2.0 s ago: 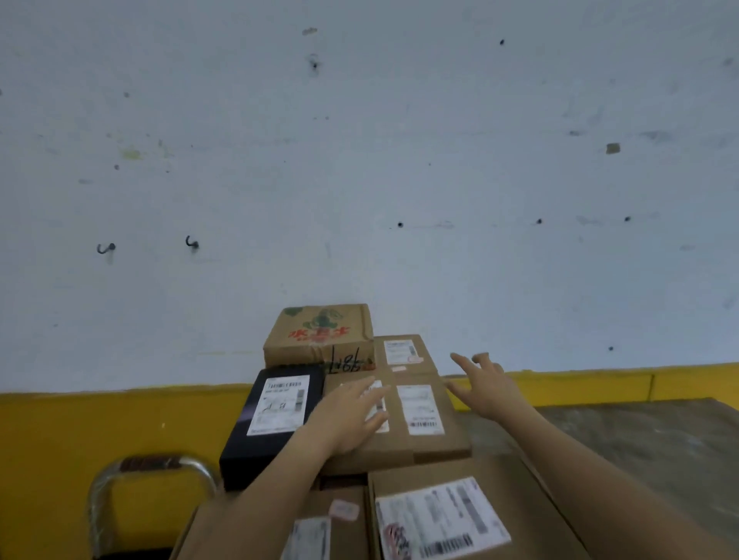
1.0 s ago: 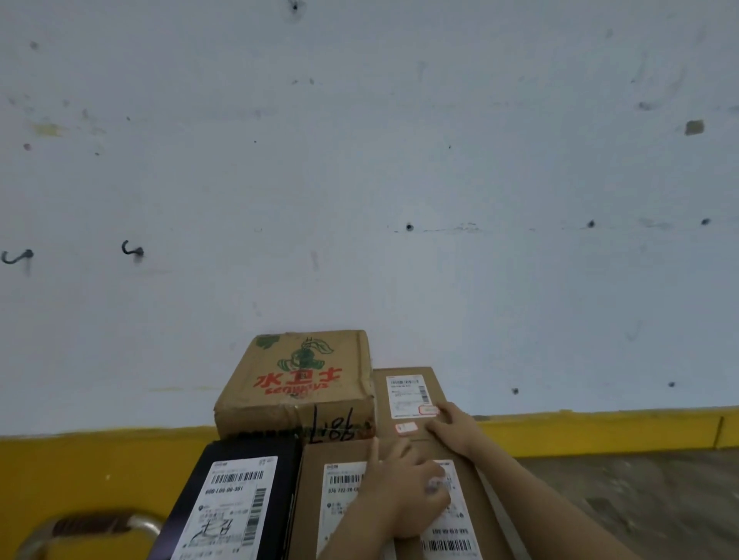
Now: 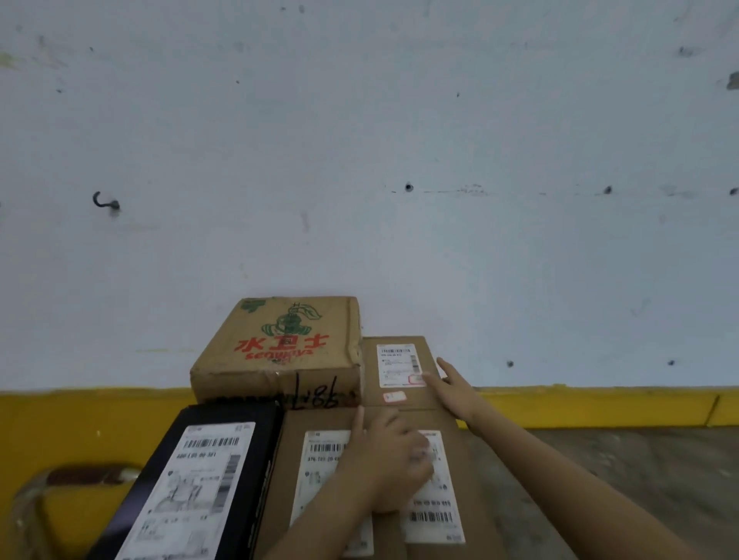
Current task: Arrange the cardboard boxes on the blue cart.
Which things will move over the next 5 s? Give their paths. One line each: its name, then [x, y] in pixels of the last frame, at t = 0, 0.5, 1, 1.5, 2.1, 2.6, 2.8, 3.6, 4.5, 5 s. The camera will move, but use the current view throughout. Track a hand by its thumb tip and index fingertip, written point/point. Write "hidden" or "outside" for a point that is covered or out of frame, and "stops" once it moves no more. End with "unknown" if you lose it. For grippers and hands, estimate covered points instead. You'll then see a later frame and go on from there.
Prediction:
black box with white label: [185, 491] [185, 491] [202, 499] [207, 498] [206, 499] [202, 500] [212, 491] [189, 512] stops
narrow brown box with white label: [329, 491] [329, 491] [329, 491] [329, 491] [352, 498] [338, 509] [334, 517] stops
left hand: [426, 450]/[428, 435] [238, 378]/[220, 341] [207, 427]/[187, 435] [212, 421]/[206, 428] [200, 437]/[200, 463] [207, 453]/[201, 466] [187, 437]/[166, 439] outside outside outside
right hand: [422, 369]/[436, 358] [440, 392]/[452, 378] [430, 400]/[441, 386] [431, 404]/[439, 386] [371, 413]/[385, 385] [352, 430]/[365, 392] [364, 425]/[381, 388] outside/[470, 551] outside outside

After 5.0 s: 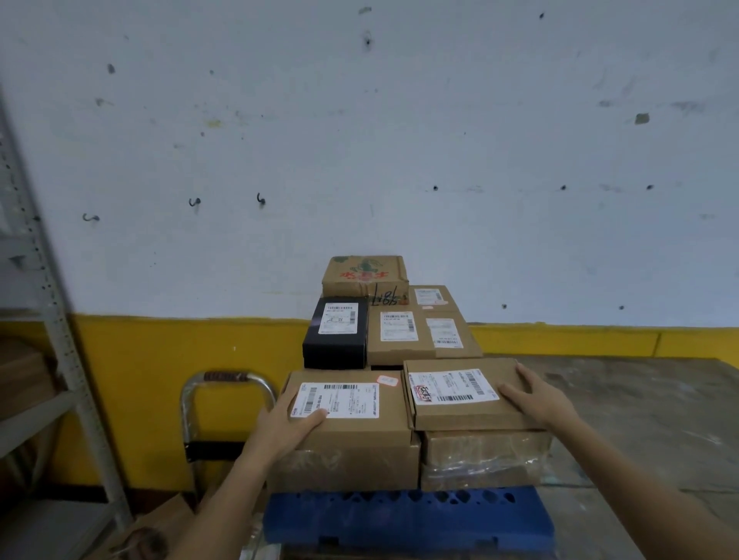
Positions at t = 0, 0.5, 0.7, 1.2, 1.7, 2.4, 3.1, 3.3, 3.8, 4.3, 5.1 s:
left hand: [324, 408]/[301, 383] [312, 345]/[294, 346] [321, 312]/[300, 298] [337, 286]/[323, 272] [352, 286]/[340, 273] [351, 276]/[341, 268] [343, 300]/[313, 295] [342, 304]/[329, 306] [339, 303]/[336, 304] [321, 293]/[332, 313] [320, 293]/[320, 312]
right hand: [497, 380]/[518, 359] [476, 347]/[492, 328] [441, 319]/[456, 304] [453, 313]/[467, 306] [442, 315]/[451, 308] [387, 278]/[393, 267] [407, 301]/[421, 287] [401, 314]/[412, 294] [396, 309]/[410, 293] [444, 310]/[456, 311] [447, 312]/[459, 308]

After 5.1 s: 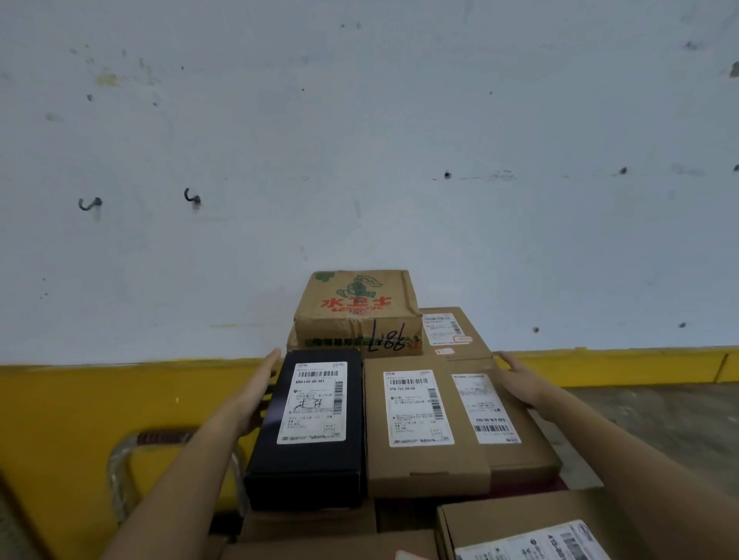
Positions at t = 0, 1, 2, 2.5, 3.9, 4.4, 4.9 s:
left hand: [283, 347]/[287, 370] outside/[272, 529] outside outside [335, 406]/[303, 372] [342, 403]/[302, 382] [316, 362]/[299, 391]
right hand: [480, 365]/[493, 352] outside/[579, 533] outside outside [513, 412]/[523, 377] [488, 428]/[485, 398] [466, 369]/[477, 349]

